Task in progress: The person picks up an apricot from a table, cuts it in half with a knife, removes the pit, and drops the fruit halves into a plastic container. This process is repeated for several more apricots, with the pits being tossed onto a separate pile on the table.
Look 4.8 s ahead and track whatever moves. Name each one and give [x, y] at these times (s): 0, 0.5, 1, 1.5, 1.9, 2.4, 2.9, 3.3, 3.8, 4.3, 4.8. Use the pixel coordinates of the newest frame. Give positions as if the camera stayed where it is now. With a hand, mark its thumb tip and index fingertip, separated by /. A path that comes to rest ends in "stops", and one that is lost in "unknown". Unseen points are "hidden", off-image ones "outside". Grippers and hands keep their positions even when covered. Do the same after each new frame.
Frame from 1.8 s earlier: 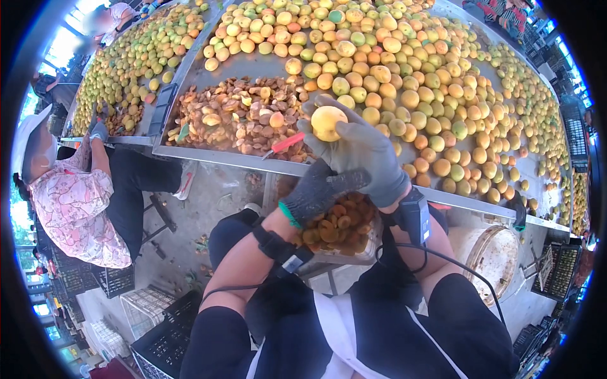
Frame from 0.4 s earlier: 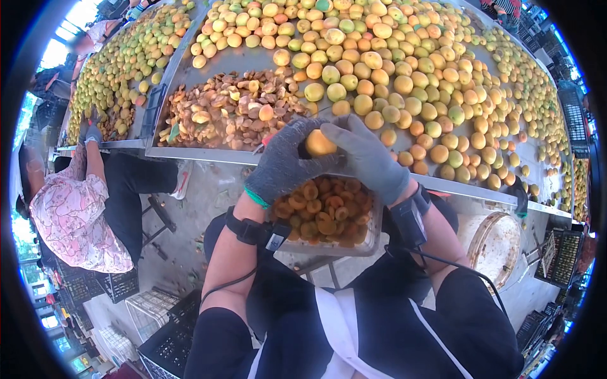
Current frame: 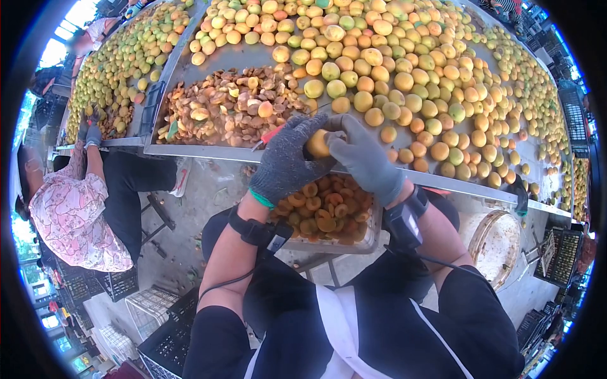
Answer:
red-handled curved knife: [267, 137] [267, 137] [267, 137] [267, 137] [267, 137] [267, 137] [267, 137] [267, 137] [292, 121] [295, 108] [320, 115]
yellow-orange apricot: [320, 144] [324, 133] [313, 133] [311, 137] [318, 130] [321, 126] [318, 130] [316, 129] [338, 100] [354, 107] [353, 109]
left hand: [333, 160]/[326, 119] [335, 150]/[325, 113] [316, 142]/[316, 110] [318, 143]/[316, 107] [320, 139]/[319, 101] [327, 139]/[323, 97] [322, 137]/[325, 100] [310, 138]/[323, 100] [287, 129]/[282, 104] [278, 118]/[272, 109] [315, 136]/[306, 127]
right hand: [326, 136]/[326, 131] [334, 126]/[320, 125] [324, 126]/[310, 128] [315, 124]/[305, 122] [313, 125]/[310, 112] [330, 104]/[317, 104] [328, 110]/[319, 112] [328, 107]/[316, 108] [355, 90]/[338, 86] [364, 112]/[354, 90] [340, 114]/[342, 97]

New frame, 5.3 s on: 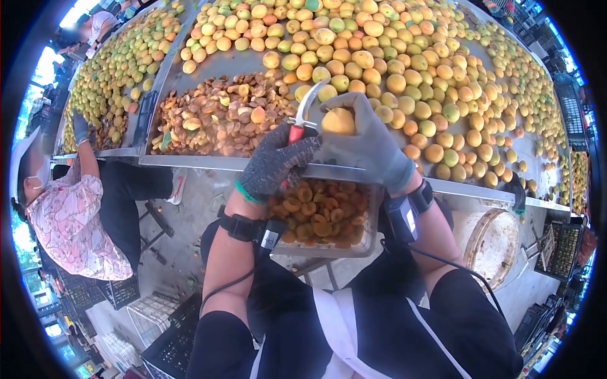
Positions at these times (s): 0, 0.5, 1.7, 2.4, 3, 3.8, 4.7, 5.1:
red-handled curved knife: [297, 131] [266, 109] [317, 156] [307, 139] [306, 136] [306, 140] [312, 135] [315, 136]
yellow-orange apricot: [338, 123] [344, 114] [354, 128] [336, 119] [332, 115] [328, 121] [327, 119] [329, 116]
left hand: [312, 141]/[312, 141] [286, 112]/[287, 111] [323, 155]/[321, 142] [309, 144]/[308, 131] [313, 141]/[308, 129] [311, 144]/[307, 129] [311, 143]/[305, 130] [323, 145]/[315, 137]
right hand: [323, 143]/[327, 112] [337, 126]/[333, 104] [342, 153]/[342, 111] [344, 110]/[328, 103] [327, 117]/[323, 102] [317, 128]/[323, 102] [325, 112]/[316, 118] [321, 113]/[319, 112]

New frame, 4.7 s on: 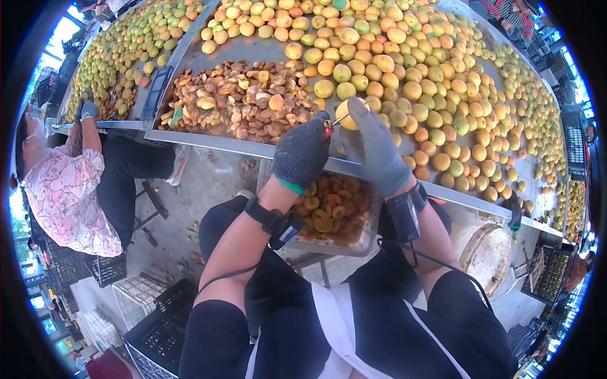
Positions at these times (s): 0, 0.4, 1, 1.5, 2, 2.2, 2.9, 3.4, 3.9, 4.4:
red-handled curved knife: [328, 129] [331, 130] [307, 111] [307, 114] [321, 123] [319, 120] [300, 98] hidden hidden hidden
yellow-orange apricot: [351, 114] [354, 111] [333, 131] [331, 135] [314, 148] [307, 154] [280, 177] [329, 123] [337, 116] [333, 124]
left hand: [329, 136]/[325, 122] [342, 139]/[335, 130] [331, 125]/[317, 102] [331, 132]/[324, 109] [325, 140]/[322, 112] [323, 136]/[318, 111] [305, 112]/[304, 95] [309, 122]/[302, 103] [336, 117]/[335, 97] [347, 134]/[337, 105]
right hand: [351, 106]/[340, 111] [348, 106]/[345, 106] [339, 112]/[323, 120] [333, 120]/[317, 121] [322, 133]/[311, 128] [325, 127]/[311, 127] [299, 176]/[273, 151] [339, 111]/[319, 121] [329, 137]/[329, 106] [347, 100]/[322, 107]

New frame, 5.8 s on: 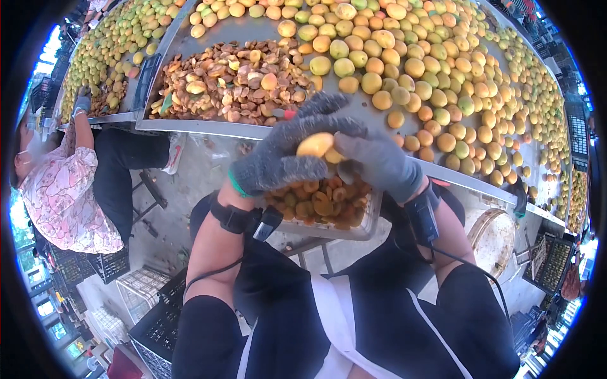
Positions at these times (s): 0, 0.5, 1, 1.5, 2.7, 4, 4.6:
red-handled curved knife: [287, 114] [287, 114] [329, 111] [352, 83] [334, 98] [244, 74] [240, 76]
yellow-orange apricot: [321, 148] [367, 151] [391, 104] [373, 100] [364, 107] [307, 146] [312, 145]
left hand: [329, 173]/[352, 124] [299, 125]/[298, 101] [297, 109]/[302, 96] [317, 107]/[304, 102] [338, 123]/[334, 117] [255, 68]/[276, 72] [270, 66]/[280, 62]
right hand: [337, 135]/[313, 134] [346, 158]/[349, 162] [401, 78]/[371, 89] [361, 98]/[354, 85] [351, 109]/[350, 87] [297, 157]/[297, 140] [301, 151]/[296, 137]

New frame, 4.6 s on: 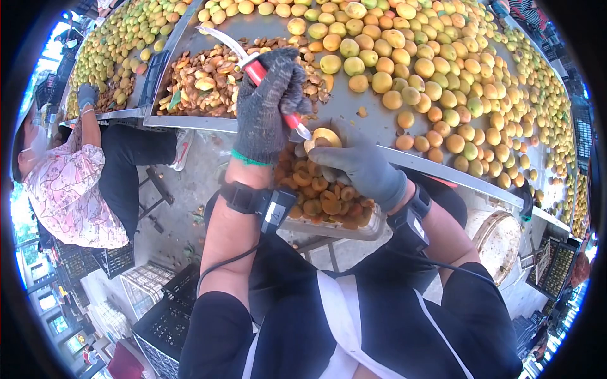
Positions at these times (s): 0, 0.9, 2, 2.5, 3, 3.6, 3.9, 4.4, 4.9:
red-handled curved knife: [255, 72] [240, 68] [250, 69] [243, 75] [254, 76] [267, 79] [267, 79] [279, 75] [246, 75]
yellow-orange apricot: [323, 143] [334, 128] [322, 142] [324, 139] [329, 137] [332, 141] [328, 145] [320, 151] [308, 121]
left hand: [282, 63]/[292, 59] [260, 57]/[278, 59] [269, 63]/[291, 68] [250, 55]/[284, 61] [274, 59]/[293, 69] [287, 61]/[305, 72] [286, 64]/[300, 75] [302, 64]/[312, 77] [260, 51]/[270, 61]
right hand: [312, 150]/[307, 135] [339, 113]/[318, 106] [317, 144]/[309, 129] [310, 147]/[308, 132] [310, 148]/[315, 126] [311, 150]/[324, 122] [309, 158]/[319, 127] [305, 167]/[312, 133] [310, 115]/[304, 100]

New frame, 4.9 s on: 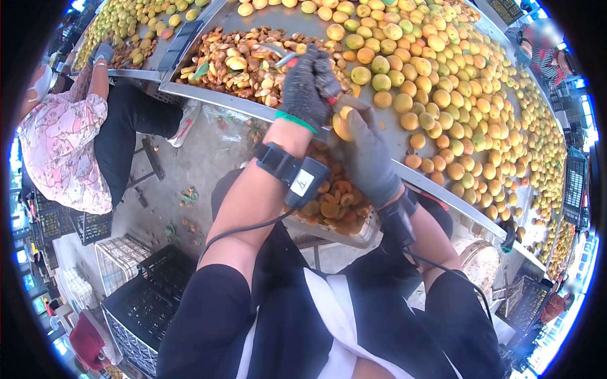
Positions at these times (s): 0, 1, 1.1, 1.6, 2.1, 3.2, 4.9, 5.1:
red-handled curved knife: [294, 64] [261, 60] [266, 61] [353, 158] [365, 171] [338, 191] [321, 208] [295, 214]
yellow-orange apricot: [346, 123] [343, 160] hidden hidden hidden hidden hidden hidden
greenish-yellow apricot: [426, 120] [426, 120] [426, 120] [426, 120] [427, 121] [443, 126] [453, 186] [480, 190]
left hand: [313, 46]/[320, 58] [281, 45]/[293, 54] [287, 46]/[299, 57] [367, 164]/[366, 156] [375, 191]/[371, 190] [350, 205]/[345, 205] [327, 215]/[328, 221] [306, 220]/[308, 225]
right hand: [351, 118]/[344, 103] [336, 155]/[323, 148] [328, 183]/[317, 170] [382, 142]/[376, 143] [433, 128]/[440, 109] [465, 136]/[459, 123] [490, 201]/[486, 197] [498, 199]/[505, 196]

